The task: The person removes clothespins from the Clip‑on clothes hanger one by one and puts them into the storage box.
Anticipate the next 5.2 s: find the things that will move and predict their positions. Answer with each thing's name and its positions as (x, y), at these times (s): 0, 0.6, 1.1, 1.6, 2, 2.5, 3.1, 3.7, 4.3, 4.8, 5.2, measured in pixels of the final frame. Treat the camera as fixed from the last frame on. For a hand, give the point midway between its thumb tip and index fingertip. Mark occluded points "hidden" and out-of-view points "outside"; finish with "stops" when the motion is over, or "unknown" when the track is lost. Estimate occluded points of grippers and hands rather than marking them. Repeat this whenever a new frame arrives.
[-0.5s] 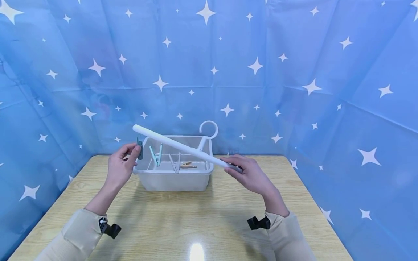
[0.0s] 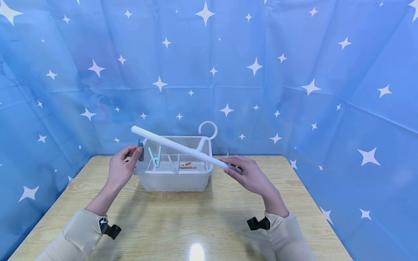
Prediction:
left hand: (145, 149) (147, 151) (149, 151) (151, 152) (152, 153) (153, 154) stops

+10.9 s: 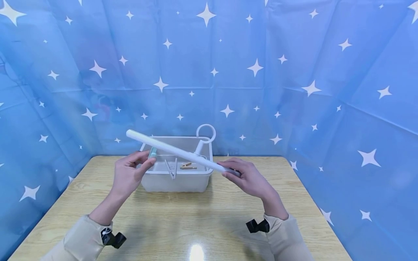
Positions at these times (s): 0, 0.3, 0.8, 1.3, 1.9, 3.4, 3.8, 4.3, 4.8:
white clothes hanger: (183, 154) (184, 152) (186, 148) stops
mint green clothespin: (153, 154) (152, 152) (150, 148) (148, 147) (147, 146) (147, 147) (148, 148) (150, 149) (151, 149)
pale gray clothespin: (172, 169) (172, 167) (175, 163) stops

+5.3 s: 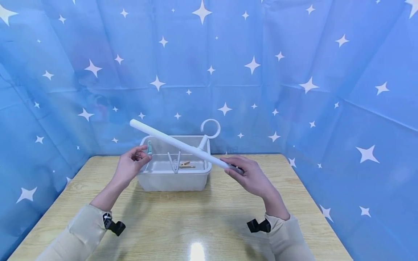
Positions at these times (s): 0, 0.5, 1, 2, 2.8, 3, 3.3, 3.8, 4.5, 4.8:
mint green clothespin: (150, 148) (156, 167) hidden hidden hidden hidden hidden hidden hidden hidden
pale gray clothespin: (174, 162) (175, 163) (174, 162) (172, 159) (171, 158) (171, 158) (170, 157) stops
left hand: (154, 151) (155, 150) (154, 151) (157, 152) (159, 153) (161, 153) (162, 153) (164, 153) (167, 154) (169, 155)

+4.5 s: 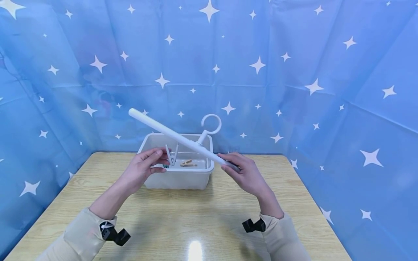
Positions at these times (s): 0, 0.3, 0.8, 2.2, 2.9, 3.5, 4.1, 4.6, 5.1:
left hand: (171, 152) (174, 153) (177, 155) (175, 156) (176, 158) (176, 158) (177, 160) (176, 159) (172, 156)

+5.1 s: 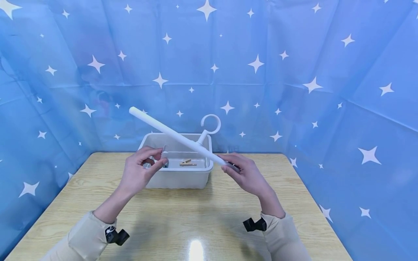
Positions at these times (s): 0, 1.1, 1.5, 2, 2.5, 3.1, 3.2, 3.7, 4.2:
pale gray clothespin: (164, 153) (154, 147) (154, 148) (154, 149) (158, 150) (157, 150) (157, 150) (158, 149) hidden
left hand: (170, 155) (160, 150) stops

